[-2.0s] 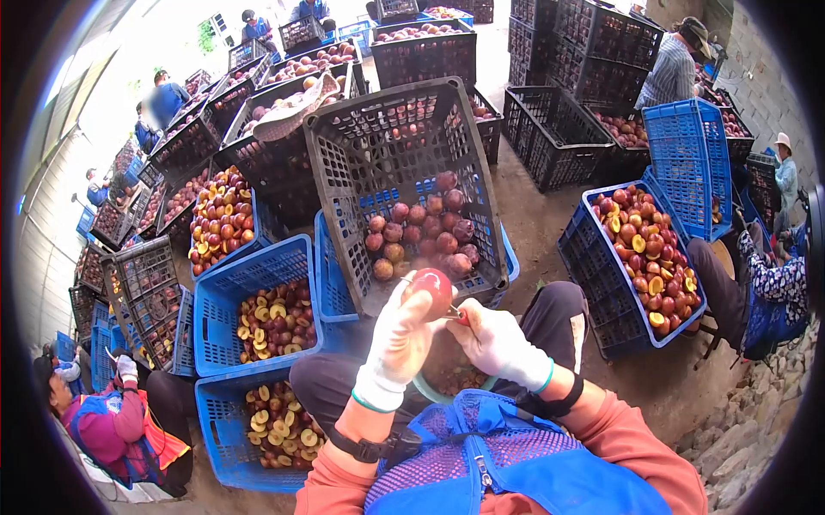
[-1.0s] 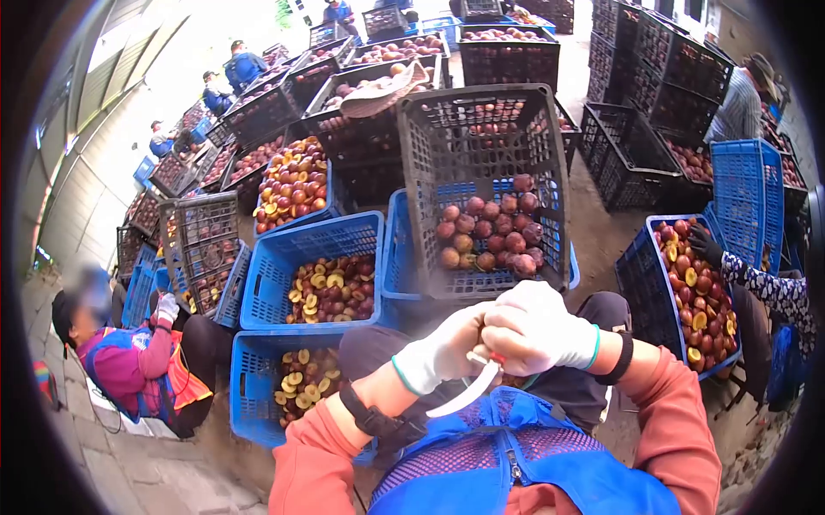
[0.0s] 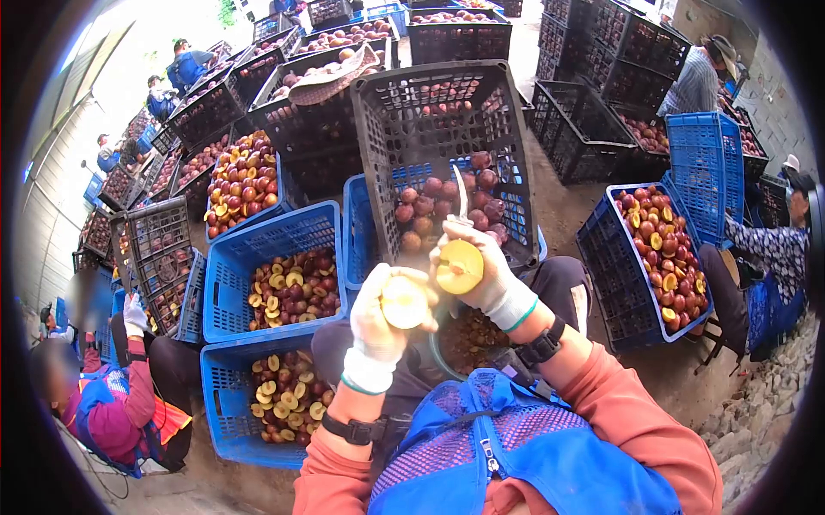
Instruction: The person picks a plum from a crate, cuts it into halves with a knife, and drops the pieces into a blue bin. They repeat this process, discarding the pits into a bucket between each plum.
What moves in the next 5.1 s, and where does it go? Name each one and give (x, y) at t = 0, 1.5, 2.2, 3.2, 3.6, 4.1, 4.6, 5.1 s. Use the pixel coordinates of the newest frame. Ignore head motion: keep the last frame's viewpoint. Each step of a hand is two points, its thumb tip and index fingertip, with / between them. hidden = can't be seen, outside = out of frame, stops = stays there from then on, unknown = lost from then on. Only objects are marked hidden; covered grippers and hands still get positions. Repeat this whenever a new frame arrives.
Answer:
curved knife with red handle: (462, 216) (546, 216) (519, 246) (498, 269) (508, 281) (502, 290) (518, 276) (514, 270)
red plum: hidden (446, 178) (478, 257) (484, 288) (470, 267) (486, 278) (501, 260) (503, 247)
left hand: (367, 265)/(409, 277) (451, 182)/(448, 177) (476, 255)/(480, 244) (480, 276)/(479, 260) (479, 285)/(466, 243) (503, 299)/(489, 253) (515, 263)/(504, 236) (516, 254)/(508, 227)
right hand: (454, 224)/(446, 229) (547, 230)/(542, 227) (522, 264)/(518, 268) (496, 289)/(497, 294) (508, 294)/(504, 304) (498, 307)/(503, 309) (515, 289)/(503, 291) (513, 287)/(499, 288)

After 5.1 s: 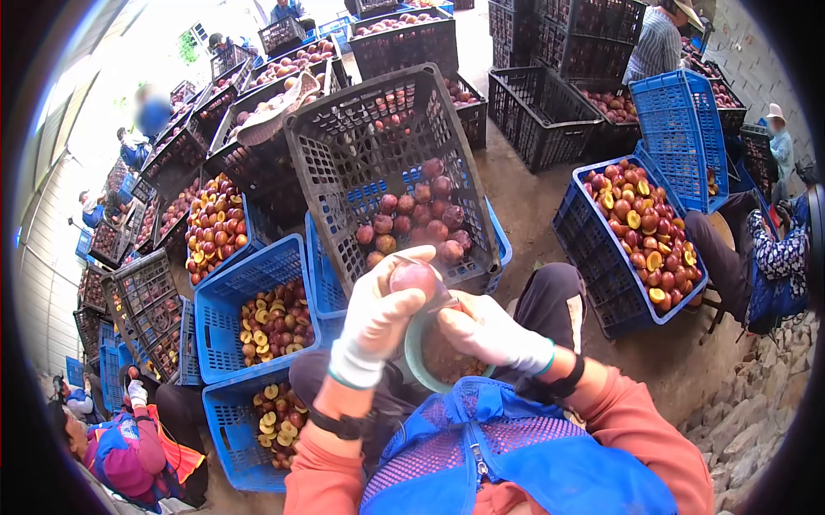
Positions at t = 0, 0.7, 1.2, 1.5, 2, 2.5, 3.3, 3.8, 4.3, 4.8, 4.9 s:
curved knife with red handle: (442, 297) (464, 310) (436, 341) (439, 381) (396, 220) (451, 265) (443, 209) (450, 251) (450, 219) (441, 260) (422, 287)
red plum: (412, 282) (430, 310) hidden hidden hidden (352, 321) hidden hidden hidden hidden hidden
red plum: hidden hidden hidden hidden hidden hidden hidden (383, 219) (410, 215) (413, 280) (406, 288)
left hand: (417, 293)/(425, 255) (461, 337)/(456, 290) (453, 323)/(459, 304) (463, 369)/(469, 330) (367, 277)/(400, 277) (324, 301)/(366, 304) (271, 391)/(254, 377) (388, 222)/(375, 211) (403, 200)/(411, 204) (397, 272)/(420, 265) (383, 279)/(408, 273)
right hand: (438, 317)/(432, 316) (464, 331)/(461, 324) (440, 327)/(437, 308) (439, 361)/(434, 348) (381, 245)/(394, 255) (438, 276)/(441, 283) (450, 241)/(444, 240) (459, 260)/(456, 268) (457, 229)/(446, 238) (444, 283)/(440, 283) (436, 308)/(435, 301)

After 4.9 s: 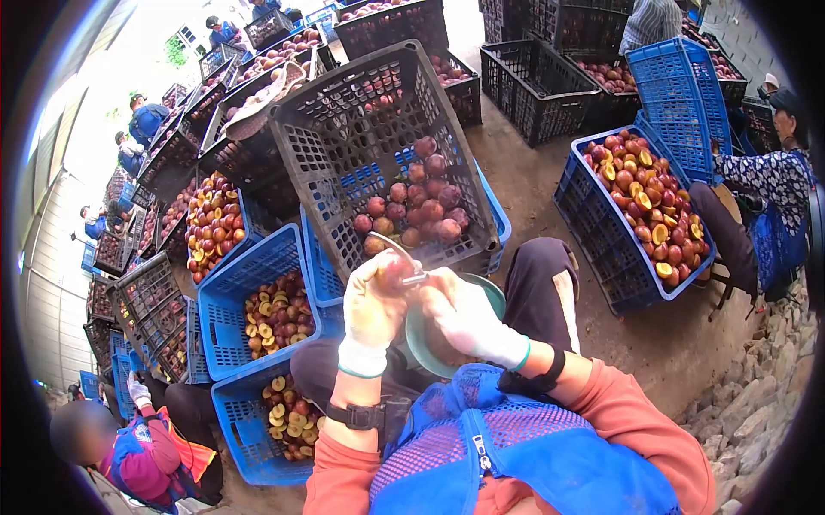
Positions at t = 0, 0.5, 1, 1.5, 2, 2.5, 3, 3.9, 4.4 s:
curved knife with red handle: (410, 270) (404, 268) (399, 264) (409, 267) (406, 291) (414, 300) (423, 294) (456, 297) (501, 245)
red plum: (394, 272) (390, 280) (383, 277) (380, 271) (368, 283) (383, 287) (384, 282) (405, 287) (384, 292)
left hand: (369, 264)/(395, 256) (362, 271)/(388, 261) (367, 269)/(371, 255) (341, 272)/(377, 251) (374, 306)/(379, 247) (389, 304)/(397, 254) (400, 296)/(405, 257) (440, 315)/(421, 263) (406, 307)/(418, 285)
right hand: (425, 292)/(425, 284) (413, 297)/(415, 276) (403, 295)/(406, 275) (416, 286)/(411, 304) (409, 314)/(408, 300) (411, 327)/(413, 310) (411, 319)/(403, 293) (444, 319)/(435, 309) (499, 275)/(500, 267)

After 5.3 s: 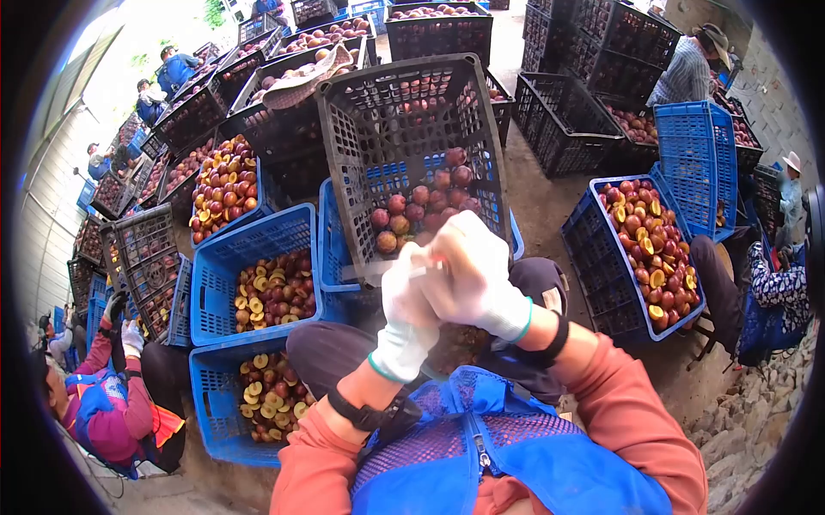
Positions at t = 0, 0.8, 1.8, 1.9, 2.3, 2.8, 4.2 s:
curved knife with red handle: (412, 269) (341, 205) (475, 217) (477, 216) (462, 212) (459, 246) (444, 285)
red plum: hidden hidden (400, 205) (405, 202) (442, 214) (440, 253) (390, 240)
left hand: (434, 263)/(439, 262) (238, 337)/(244, 341) (406, 196)/(396, 200) (408, 193)/(403, 198) (436, 219)/(442, 200) (426, 247)/(442, 231) (369, 242)/(402, 233)
right hand: (427, 265)/(438, 256) (348, 228)/(360, 239) (482, 225)/(472, 235) (485, 223)/(473, 232) (470, 231)/(460, 239) (465, 274)/(455, 276) (456, 287)/(459, 326)

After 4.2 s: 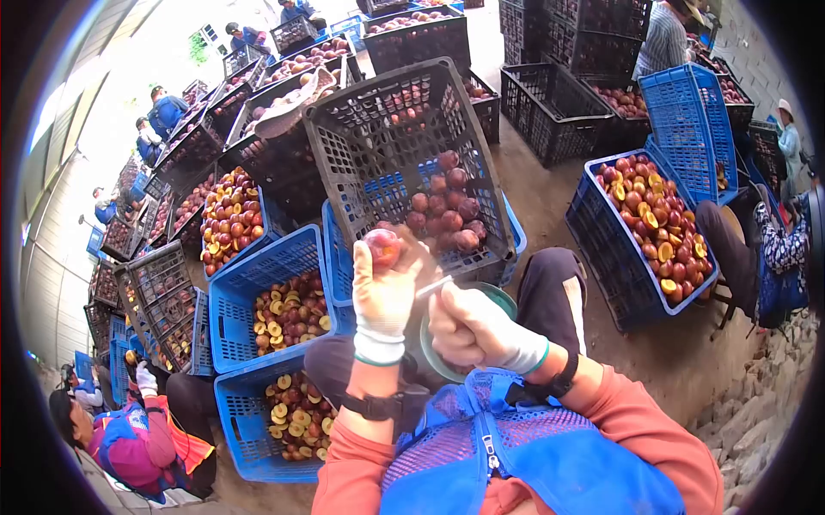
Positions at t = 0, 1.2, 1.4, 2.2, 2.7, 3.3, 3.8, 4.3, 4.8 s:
curved knife with red handle: (434, 283) (444, 279) (444, 282) (482, 273) (423, 319) (418, 207) (319, 235) (517, 219) (504, 206)
red plum: (382, 247) (420, 262) (420, 261) (386, 262) (384, 277) (382, 290) (269, 385) hidden hidden
red plum: hidden hidden hidden hidden hidden hidden hidden (436, 218) (454, 211)
plum half: hidden hidden hidden hidden hidden (423, 251) (265, 293) hidden hidden
left hand: (362, 252)/(393, 240) (437, 267)/(424, 238) (427, 266)/(423, 239) (399, 280)/(375, 222) (432, 302)/(436, 285) (352, 265)/(385, 267) (254, 366)/(246, 360) (432, 213)/(433, 221) (450, 205)/(458, 206)
right hand: (446, 283)/(454, 321) (439, 296)/(444, 296) (440, 298)/(447, 294) (476, 296)/(483, 290) (418, 302)/(414, 294) (412, 218)/(413, 223) (327, 254)/(334, 261) (525, 228)/(511, 238) (507, 215)/(500, 228)

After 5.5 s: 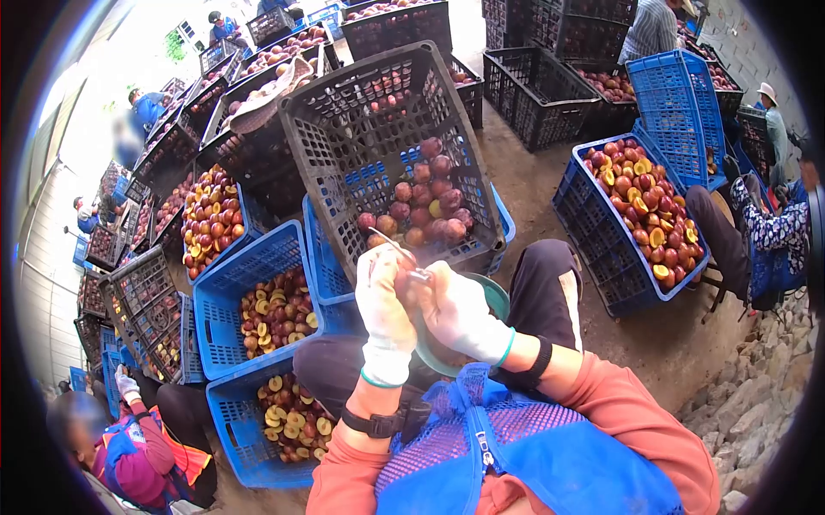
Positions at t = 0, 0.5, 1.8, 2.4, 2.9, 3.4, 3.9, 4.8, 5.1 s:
curved knife with red handle: (412, 265) (397, 285) (419, 276) (444, 280) (465, 286) (413, 293) (428, 372) (391, 246) (312, 198)
red plum: (401, 274) (358, 276) (396, 265) (404, 272) (418, 299) hidden hidden (295, 334) (258, 390)
plum half: hidden hidden hidden hidden hidden hidden hidden (400, 282) (239, 305)
left hand: (378, 254)/(394, 249) (353, 273)/(369, 254) (408, 264)/(408, 244) (423, 302)/(410, 244) (445, 331)/(436, 283) (415, 278)/(430, 266) (443, 331)/(450, 285) (262, 316)/(301, 316) (238, 376)/(256, 381)
right hand: (416, 285)/(424, 281) (398, 306)/(405, 307) (416, 299)/(411, 289) (436, 299)/(427, 298) (469, 304)/(479, 301) (431, 279)/(427, 262) (427, 339)/(416, 326) (377, 260)/(377, 262) (312, 225)/(323, 226)

